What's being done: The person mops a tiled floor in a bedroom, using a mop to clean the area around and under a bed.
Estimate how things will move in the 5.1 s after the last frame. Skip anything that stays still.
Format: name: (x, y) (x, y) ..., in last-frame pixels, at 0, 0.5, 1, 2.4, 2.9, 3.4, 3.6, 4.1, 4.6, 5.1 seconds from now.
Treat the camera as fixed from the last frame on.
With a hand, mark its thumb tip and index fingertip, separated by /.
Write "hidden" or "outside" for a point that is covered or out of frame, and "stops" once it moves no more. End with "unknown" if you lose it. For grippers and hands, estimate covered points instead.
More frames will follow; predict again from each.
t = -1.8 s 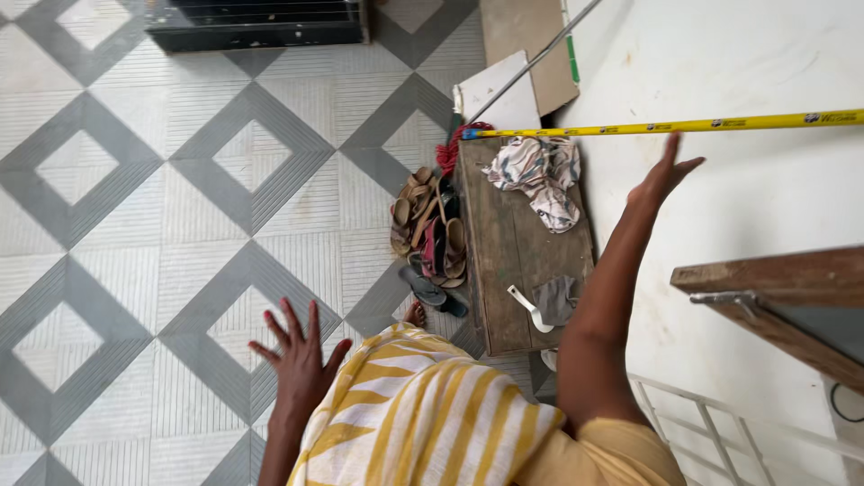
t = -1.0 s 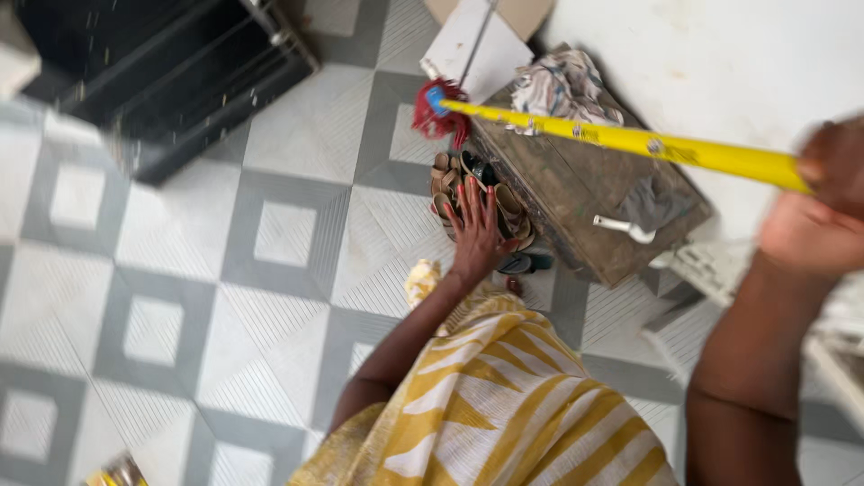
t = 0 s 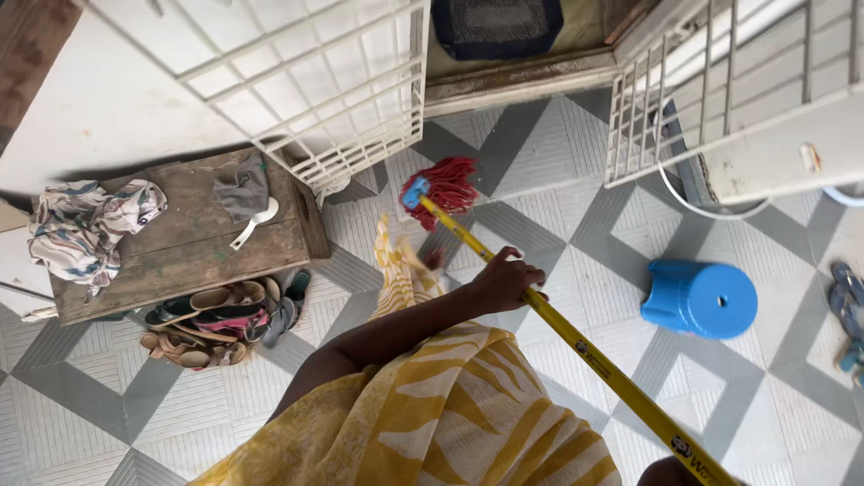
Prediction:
red string mop with yellow handle: (537, 302) (584, 70) outside outside outside outside outside outside outside outside
left hand: (542, 301)/(538, 287) (637, 91)/(655, 64) outside outside outside outside outside outside outside outside
right hand: (721, 360)/(714, 360) (724, 103)/(717, 112) outside outside outside outside outside outside outside outside

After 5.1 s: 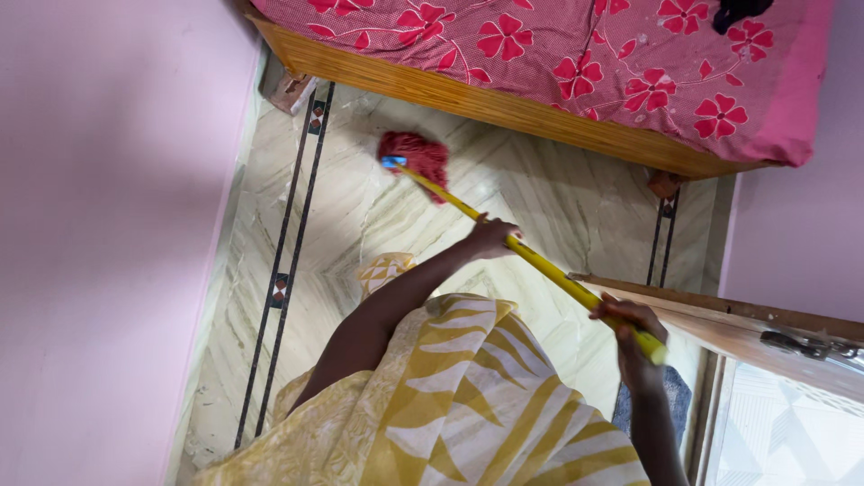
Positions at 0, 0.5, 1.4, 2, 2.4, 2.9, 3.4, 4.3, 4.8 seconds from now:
red string mop with yellow handle: (473, 213) (373, 206) (573, 230) (473, 204) (404, 178) (490, 224) (610, 282) (465, 218) (422, 220)
left hand: (517, 253)/(518, 238) (426, 217)/(390, 182) (563, 264)/(562, 252) (483, 242)/(485, 225) (431, 200)/(418, 176) (509, 259)/(505, 224) (603, 318)/(612, 295) (495, 241)/(494, 218) (471, 245)/(458, 213)
right hand: (616, 332)/(608, 310) (467, 275)/(466, 271) (571, 348)/(579, 339) (519, 332)/(526, 324) (445, 290)/(444, 277) (551, 350)/(552, 347) (664, 410)/(666, 400) (560, 317)/(555, 289) (513, 316)/(507, 304)

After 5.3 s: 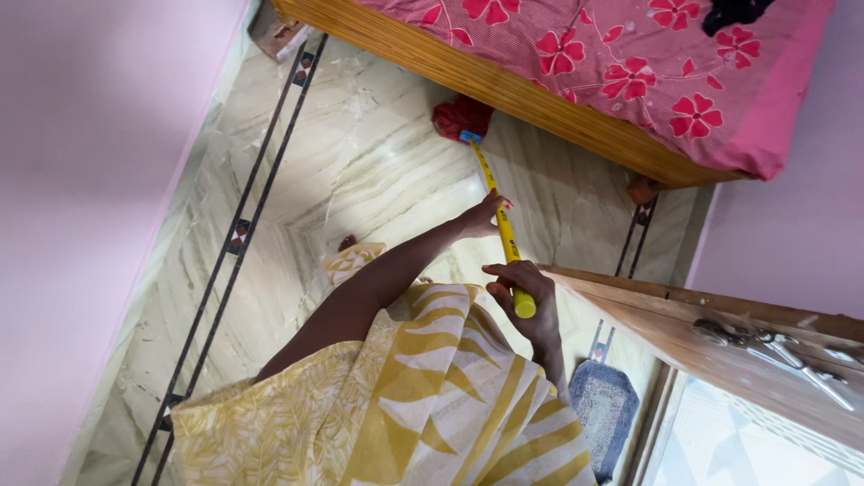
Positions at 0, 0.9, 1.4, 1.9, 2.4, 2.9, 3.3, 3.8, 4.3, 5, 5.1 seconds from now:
red string mop with yellow handle: (493, 189) (357, 137) (231, 119) (376, 139) (501, 190) (403, 151) (273, 140) (217, 116) (405, 165) (398, 145) (374, 139)
left hand: (509, 232)/(516, 204) (402, 182)/(412, 163) (310, 147)/(298, 119) (421, 192)/(430, 153) (498, 233)/(514, 219) (449, 196)/(448, 179) (315, 160)/(303, 147) (317, 136)/(299, 135) (466, 213)/(456, 200) (445, 190)/(434, 184) (427, 183)/(414, 176)
right hand: (489, 284)/(490, 265) (415, 225)/(421, 190) (315, 130)/(314, 124) (453, 218)/(452, 211) (497, 286)/(500, 275) (491, 234)/(508, 221) (309, 148)/(308, 158) (254, 156)/(267, 176) (479, 269)/(469, 278) (405, 248)/(417, 243) (392, 241)/(400, 236)

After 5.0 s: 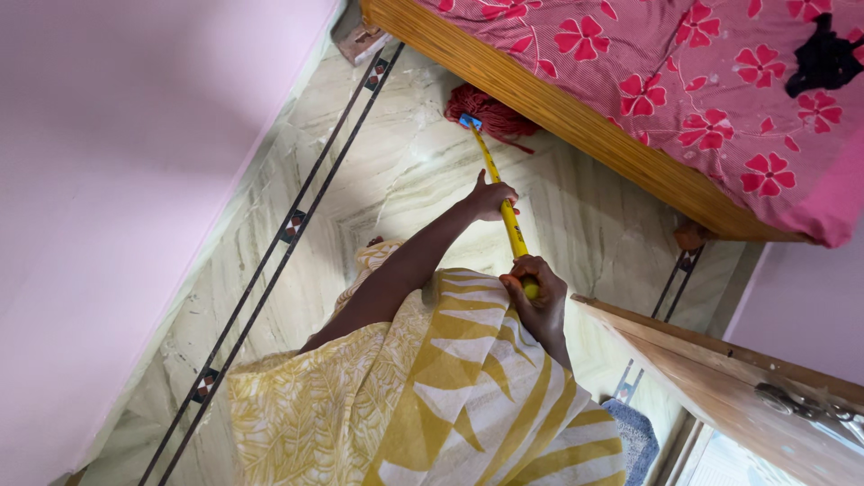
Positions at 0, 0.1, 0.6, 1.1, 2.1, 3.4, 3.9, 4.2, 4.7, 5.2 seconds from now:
red string mop with yellow handle: (493, 173) (471, 164) (333, 150) (322, 100) (484, 145) (436, 148) (348, 131) (426, 150) (607, 214) (669, 237)
left hand: (518, 217)/(507, 210) (501, 208)/(489, 200) (399, 180)/(388, 177) (390, 133)/(372, 135) (521, 184)/(508, 181) (474, 203)/(472, 197) (402, 168)/(389, 163) (468, 196)/(456, 190) (607, 273)/(600, 261) (648, 296)/(644, 281)
right hand: (505, 277)/(518, 275) (493, 268)/(502, 265) (410, 229)/(414, 226) (355, 180)/(362, 177) (564, 234)/(568, 247) (493, 240)/(486, 249) (407, 199)/(405, 212) (503, 236)/(491, 246) (685, 323)/(657, 326) (720, 324)/(691, 320)

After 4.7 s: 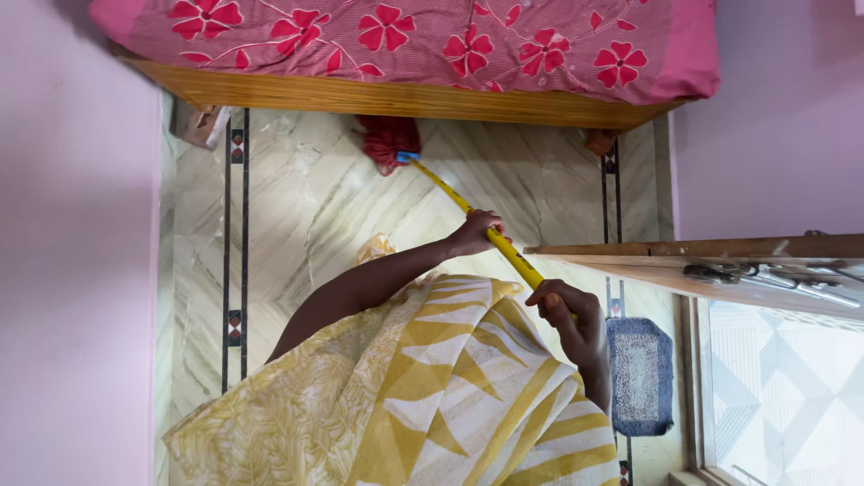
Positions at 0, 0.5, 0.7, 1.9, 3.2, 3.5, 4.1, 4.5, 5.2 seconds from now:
red string mop with yellow handle: (462, 203) (530, 193) (499, 199) (320, 180) (416, 246) (296, 198) (359, 202) (491, 233) (483, 253)
left hand: (509, 243)/(497, 234) (556, 244)/(546, 232) (529, 249)/(525, 241) (393, 217)/(383, 212) (467, 312)/(464, 296) (370, 232)/(362, 224) (426, 237)/(423, 232) (531, 292)/(527, 282) (530, 317)/(524, 304)
right hand: (546, 295)/(529, 306) (583, 274)/(562, 278) (575, 285)/(551, 286) (422, 251)/(414, 264) (586, 364)/(554, 367) (412, 237)/(401, 252) (485, 266)/(470, 278) (601, 362)/(578, 364) (579, 357)/(551, 362)

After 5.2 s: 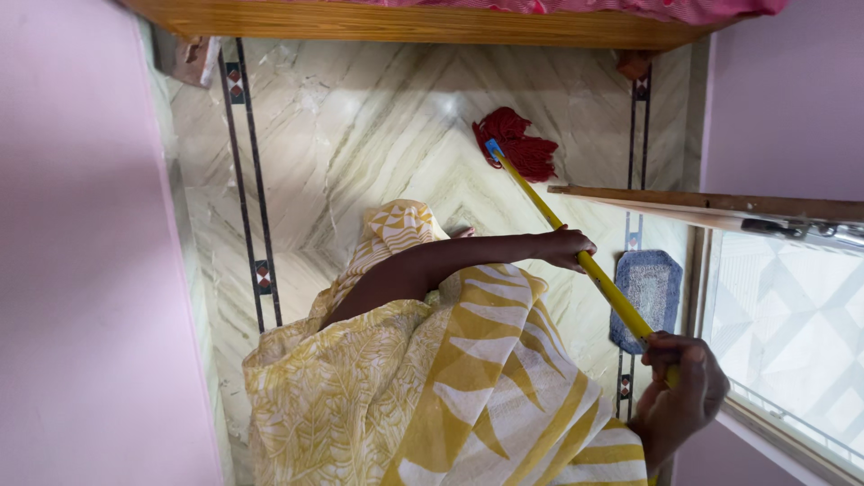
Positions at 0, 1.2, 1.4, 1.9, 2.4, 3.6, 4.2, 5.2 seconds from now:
red string mop with yellow handle: (553, 220) (307, 177) (384, 181) (510, 168) (443, 159) (407, 191) (609, 250) (380, 282)
left hand: (587, 276)/(581, 263) (398, 181)/(390, 171) (465, 209)/(458, 195) (544, 221)/(543, 209) (486, 204)/(485, 192) (469, 198)/(463, 188) (615, 272)/(616, 259) (428, 239)/(398, 217)
right hand: (696, 351)/(659, 351) (468, 205)/(455, 217) (566, 255)/(547, 261) (563, 284)/(540, 285) (480, 294)/(464, 293) (536, 281)/(521, 293) (703, 381)/(677, 378) (498, 277)/(493, 289)

